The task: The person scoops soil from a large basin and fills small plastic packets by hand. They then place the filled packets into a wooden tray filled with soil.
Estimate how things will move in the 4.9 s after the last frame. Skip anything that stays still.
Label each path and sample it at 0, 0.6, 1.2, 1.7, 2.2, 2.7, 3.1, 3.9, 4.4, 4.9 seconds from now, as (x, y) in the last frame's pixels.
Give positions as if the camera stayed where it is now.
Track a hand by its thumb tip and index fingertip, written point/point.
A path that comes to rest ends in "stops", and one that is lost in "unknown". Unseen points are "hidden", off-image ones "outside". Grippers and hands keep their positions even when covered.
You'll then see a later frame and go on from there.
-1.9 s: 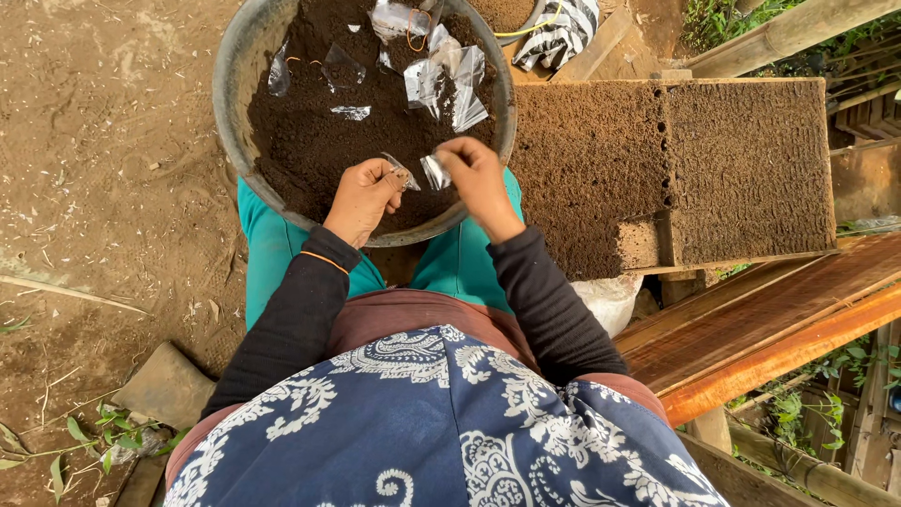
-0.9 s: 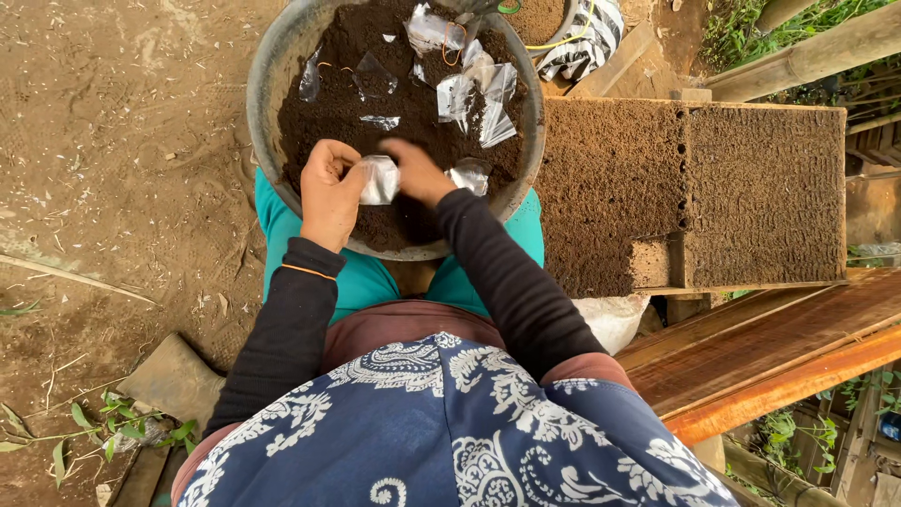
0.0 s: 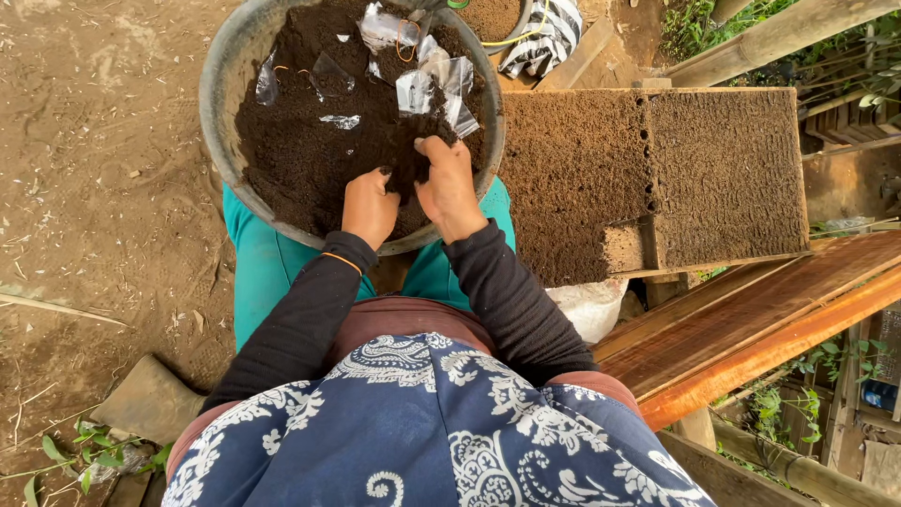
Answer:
small clear plastic packet: (390, 180) (398, 183) (358, 187) (363, 187) (359, 183) (357, 183) (407, 166) (617, 241) (609, 220) hidden
left hand: (392, 188)/(394, 188) (397, 175)/(404, 183) (348, 142)/(359, 162) (323, 155)/(351, 173) (335, 148)/(349, 169) (336, 143)/(345, 174) (358, 121)/(388, 140) (320, 151)/(321, 169) (314, 158)/(316, 177) (312, 156)/(321, 171)
right hand: (417, 145)/(418, 137) (413, 210)/(408, 201) (360, 218)/(371, 197) (379, 131)/(395, 116) (381, 187)/(356, 169) (374, 189)/(373, 175) (400, 152)/(422, 124) (614, 242)/(629, 250) (612, 216)/(611, 216) (426, 163)/(430, 151)

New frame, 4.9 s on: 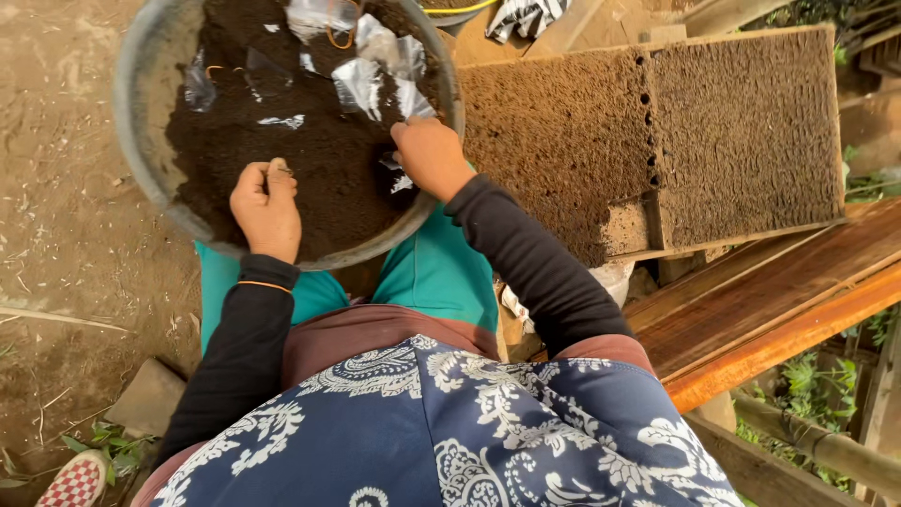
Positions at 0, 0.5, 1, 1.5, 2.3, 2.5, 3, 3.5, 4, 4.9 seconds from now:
small clear plastic packet: hidden (366, 159) (336, 183) (345, 175) (326, 179) (328, 185) (270, 169) (273, 183) (335, 180) (300, 190)
left hand: (273, 164)/(285, 179) (342, 174)/(337, 169) (337, 183)/(337, 196) (341, 185)/(341, 202) (330, 178)/(339, 190) (321, 175)/(332, 183) (246, 156)/(250, 152) (254, 162)/(266, 152) (336, 187)/(343, 189) (274, 157)/(296, 171)
right hand: (402, 157)/(405, 144) (385, 141)/(392, 143) (343, 192)/(343, 187) (362, 175)/(366, 180) (338, 192)/(337, 190) (332, 206)/(330, 172) (316, 148)/(327, 129) (313, 136)/(309, 132) (343, 143)/(344, 124) (320, 203)/(316, 171)

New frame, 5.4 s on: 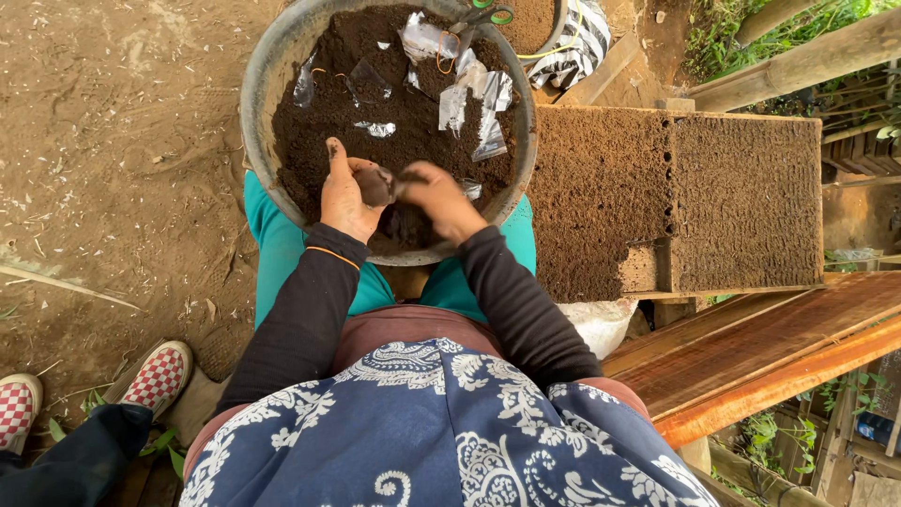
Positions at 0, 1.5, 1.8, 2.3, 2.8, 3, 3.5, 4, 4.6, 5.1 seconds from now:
small clear plastic packet: (373, 186) (370, 180) (371, 177) (375, 183) (356, 180) (367, 181) (375, 181) (508, 194) (635, 264) (616, 249)
left hand: (335, 146)/(373, 167) (347, 139)/(363, 161) (352, 135)/(365, 164) (356, 142)/(368, 161) (322, 141)/(349, 161) (324, 141)/(344, 164) (330, 139)/(360, 153) (398, 162)/(398, 176) (344, 197)/(334, 197) (357, 193)/(349, 193)
right hand: (393, 188)/(396, 178) (405, 190)/(379, 184) (403, 162)/(395, 149) (392, 176)/(374, 178) (359, 214)/(363, 206) (404, 136)/(409, 124) (396, 151)/(399, 136) (495, 197)/(513, 188) (631, 265)/(641, 266) (614, 249)/(618, 255)

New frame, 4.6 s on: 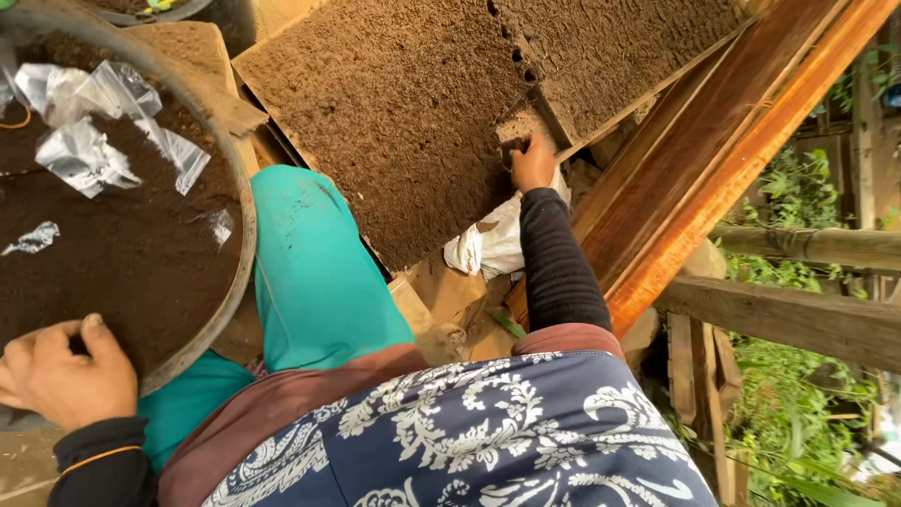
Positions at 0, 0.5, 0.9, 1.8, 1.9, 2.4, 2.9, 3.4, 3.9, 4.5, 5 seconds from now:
small clear plastic packet: (215, 225) (215, 225) (215, 225) (145, 261) (133, 269) (149, 272) (10, 320) (143, 259) (165, 247) (146, 272) (106, 301)
small clear plastic packet: (515, 146) (483, 145) hidden hidden hidden hidden hidden hidden hidden hidden hidden
left hand: (96, 324)/(85, 332) (102, 314)/(93, 320) (80, 317)/(83, 324) (110, 284)/(124, 294) (106, 288)/(129, 296) (83, 305)/(89, 294) outside (124, 291)/(122, 276) (140, 273)/(137, 253) (54, 264)/(89, 257) outside/(43, 288)
right hand: (513, 150)/(524, 145) (482, 146)/(489, 151) (207, 204)/(214, 197) (113, 282)/(99, 264) (113, 307)/(103, 306) (131, 301)/(127, 293) (111, 319)/(98, 294) outside/(11, 201) (74, 252)/(59, 232) (108, 333)/(91, 328) (148, 336)/(155, 289)

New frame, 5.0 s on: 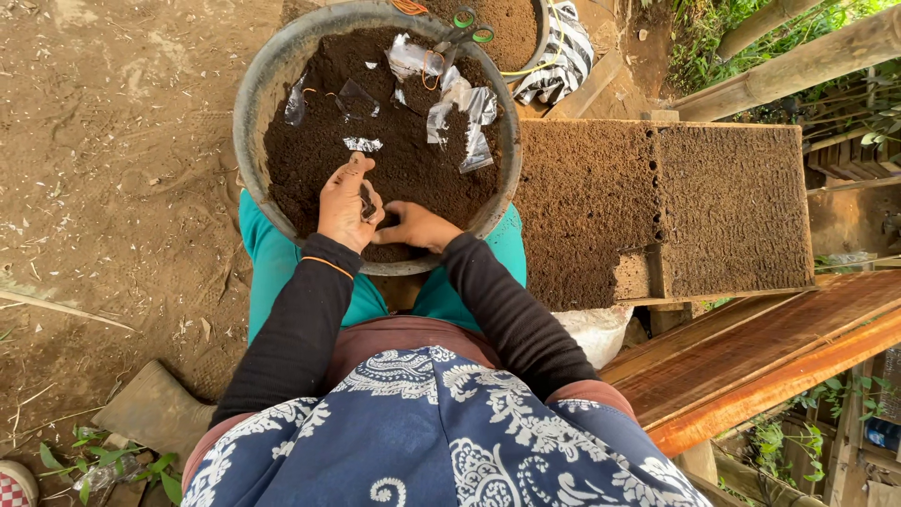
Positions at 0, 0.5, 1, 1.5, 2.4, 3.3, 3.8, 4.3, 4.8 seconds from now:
small clear plastic packet: (367, 201) (374, 199) (373, 202) (365, 193) (497, 183) (613, 290) hidden hidden hidden
small clear plastic packet: (476, 151) (476, 151) (476, 151) (476, 151) (476, 151) (476, 151) (476, 151) (437, 181) (413, 170)
left hand: (360, 153)/(373, 170) (329, 169)/(356, 189) (335, 164)/(360, 179) (334, 151)/(359, 176) (372, 146)/(404, 169) (315, 170)/(311, 186) (315, 171)/(318, 179) (295, 174)/(307, 180) (407, 176)/(409, 172)
right hand: (363, 240)/(372, 214) (400, 144)/(408, 127) (400, 168)/(386, 153) (354, 235)/(349, 225) (480, 186)/(493, 175) (611, 297)/(610, 295) (599, 202)/(598, 188) (448, 192)/(452, 199) (412, 195)/(418, 184)

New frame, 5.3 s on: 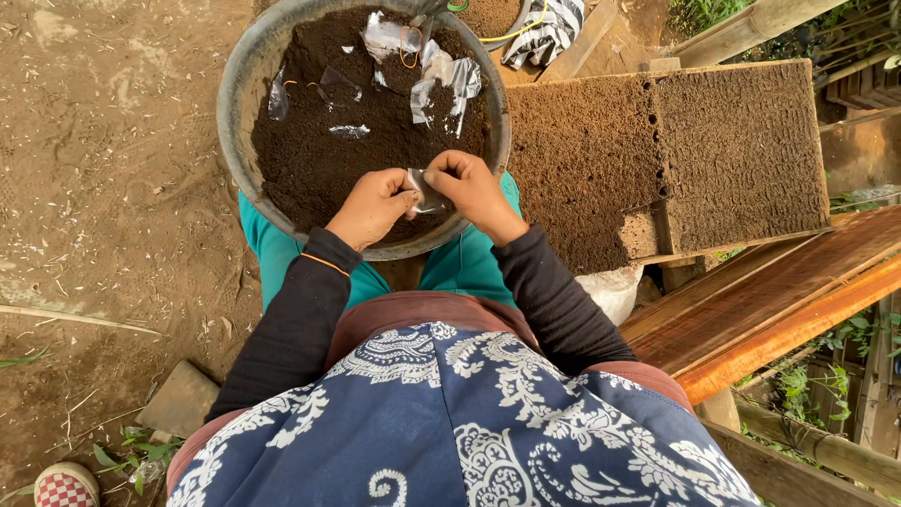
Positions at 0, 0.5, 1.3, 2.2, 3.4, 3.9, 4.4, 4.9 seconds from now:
small clear plastic packet: (425, 190) (417, 179) hidden (333, 170) (333, 170) (271, 114) stops
small clear plastic packet: hidden hidden (352, 193) (394, 182) (365, 153) (284, 112) (295, 107) (295, 107)
small clear plastic packet: hidden hidden hidden hidden (331, 197) (330, 196) (329, 198) (293, 189)
left hand: (415, 193)/(419, 198) (407, 179)/(410, 189) (300, 155)/(306, 153) (397, 198)/(403, 194) (344, 207)/(338, 230) (341, 206)/(335, 227) (336, 208)/(334, 224) (294, 195)/(302, 201)
right hand: (428, 174)/(428, 177) (427, 165)/(428, 173) (364, 215)/(361, 209) (404, 158)/(404, 173) (395, 155)/(413, 130) (290, 136)/(291, 69) (375, 201)/(377, 198) (312, 211)/(323, 212)

